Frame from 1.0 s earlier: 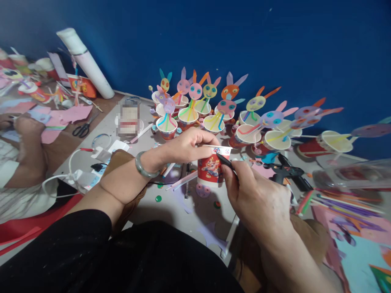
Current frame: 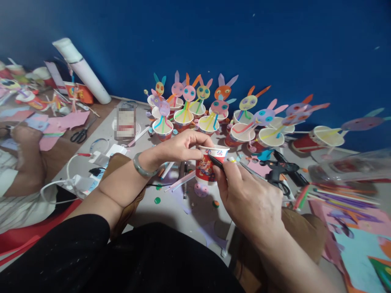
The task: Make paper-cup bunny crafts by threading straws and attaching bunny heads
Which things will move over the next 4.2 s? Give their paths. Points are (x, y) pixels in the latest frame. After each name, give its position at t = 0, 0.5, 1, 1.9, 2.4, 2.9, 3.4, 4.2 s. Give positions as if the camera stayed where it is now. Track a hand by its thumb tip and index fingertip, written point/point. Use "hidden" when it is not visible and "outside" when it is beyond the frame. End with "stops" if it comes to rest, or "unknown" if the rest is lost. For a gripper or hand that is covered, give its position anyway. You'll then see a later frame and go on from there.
red paper cup: (209, 164) (209, 164) (208, 165) (205, 167) (204, 162) (199, 151) (197, 145) (200, 159)
small black scissors: (217, 163) (216, 163) (215, 163) (211, 168) (214, 159) (214, 151) (210, 154) (212, 165)
left hand: (205, 159)/(211, 157) (203, 158)/(211, 158) (203, 159)/(215, 159) (219, 160)/(208, 162) (204, 154)/(215, 155) (201, 148)/(209, 145) (205, 136)/(202, 142) (201, 115)/(199, 136)
right hand: (215, 165)/(226, 174) (214, 167)/(226, 177) (214, 166)/(226, 177) (216, 170)/(220, 180) (212, 163)/(222, 169) (210, 156)/(215, 158) (207, 157)/(213, 162) (200, 166)/(208, 167)

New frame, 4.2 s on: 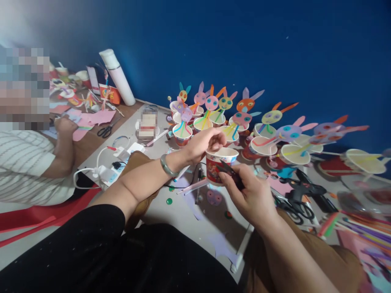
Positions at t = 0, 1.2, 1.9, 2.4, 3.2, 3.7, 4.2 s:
red paper cup: (219, 166) (225, 166) (221, 156) stops
small black scissors: (232, 174) hidden (245, 157) (238, 159) (235, 159) stops
left hand: (224, 125)/(221, 144) (235, 147)/(237, 149) (225, 143)/(224, 145) (224, 143)/(222, 145) (221, 144)/(219, 146) stops

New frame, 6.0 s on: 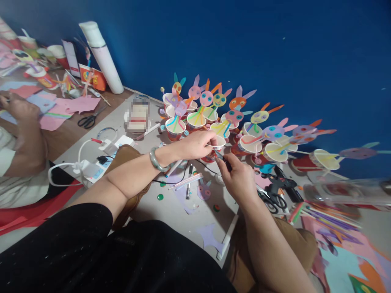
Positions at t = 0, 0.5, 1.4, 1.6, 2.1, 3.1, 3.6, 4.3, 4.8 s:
red paper cup: (212, 151) (213, 150) (213, 150) (213, 151) (215, 148) (211, 142) (209, 141) (214, 139) (234, 133)
small black scissors: (222, 159) (222, 158) (224, 158) (223, 157) (224, 157) (222, 153) (219, 153) (223, 153) (248, 155)
left hand: (208, 148)/(214, 148) (210, 146)/(214, 146) (212, 145)/(217, 148) (212, 146)/(218, 148) (212, 145)/(219, 146) (215, 144)/(220, 147) (212, 144)/(217, 147) (217, 146)/(222, 146) (236, 157)/(232, 106)
right hand: (216, 158)/(219, 164) (217, 158)/(220, 163) (218, 158)/(220, 162) (217, 158)/(220, 163) (219, 156)/(222, 165) (218, 155)/(222, 159) (216, 154)/(219, 159) (219, 153)/(222, 157) (237, 153)/(236, 156)

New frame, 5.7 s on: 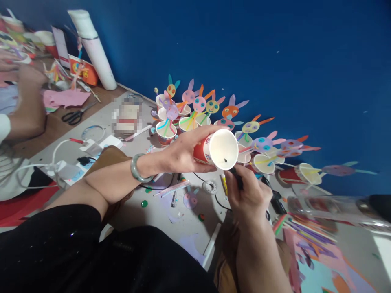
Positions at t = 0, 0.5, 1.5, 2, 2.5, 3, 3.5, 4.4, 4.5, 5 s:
red paper cup: (217, 150) (218, 153) (217, 153) (218, 154) (217, 157) (217, 156) (216, 150) (222, 160) stops
small black scissors: (236, 175) (232, 176) (231, 176) (231, 177) (229, 180) (227, 178) (228, 174) (252, 174) (248, 172) (247, 170)
left hand: (216, 168)/(227, 129) (215, 173)/(231, 132) (214, 172)/(232, 133) (213, 171)/(231, 134) (213, 177)/(234, 136) (215, 177)/(232, 136) (215, 173)/(225, 131) (227, 170)/(227, 152) (226, 170)/(227, 155) (222, 161)/(230, 151)
right hand: (226, 170)/(225, 167) (225, 175)/(222, 176) (224, 175)/(220, 177) (225, 177)/(219, 178) (225, 178)/(217, 181) (224, 176)/(217, 175) (224, 174)/(217, 176) (221, 170)/(231, 166) (218, 171)/(228, 165) (221, 166)/(230, 161)

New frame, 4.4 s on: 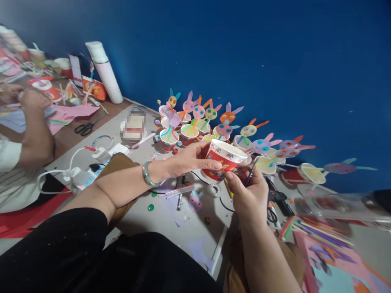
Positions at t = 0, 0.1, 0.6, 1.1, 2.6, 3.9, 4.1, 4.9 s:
red paper cup: (222, 160) (223, 160) (223, 160) (220, 161) (215, 162) (215, 164) (219, 166) (218, 171)
small black scissors: (251, 172) (248, 170) (247, 168) (244, 168) (237, 169) (255, 170) (254, 170) (246, 171)
left hand: (227, 168)/(227, 153) (226, 168)/(227, 156) (222, 160)/(229, 152) (222, 162)/(225, 151) (217, 160)/(214, 138) (218, 167)/(218, 139) (220, 173)/(223, 141) (217, 178)/(225, 146)
right hand: (223, 170)/(232, 166) (219, 170)/(229, 166) (222, 166)/(231, 162) (218, 167)/(227, 161) (212, 170)/(223, 166) (231, 169)/(234, 162) unknown

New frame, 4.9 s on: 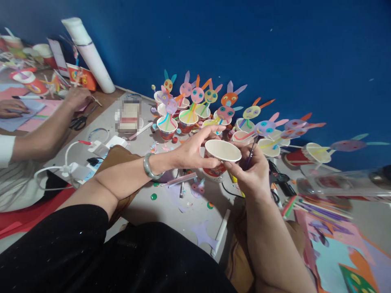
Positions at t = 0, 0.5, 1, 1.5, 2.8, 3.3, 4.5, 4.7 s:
red paper cup: (220, 157) (216, 158) (217, 153) (221, 157) (224, 161) (236, 150) (223, 138) (222, 141)
small black scissors: (250, 155) (245, 155) (246, 154) hidden (255, 153) (234, 178) (210, 173) (210, 172)
left hand: (219, 164)/(227, 129) (217, 164)/(228, 132) (213, 162)/(229, 129) (216, 170)/(237, 134) (217, 174)/(235, 143) (229, 164)/(232, 166) (211, 146)/(207, 149) (212, 142)/(208, 147)

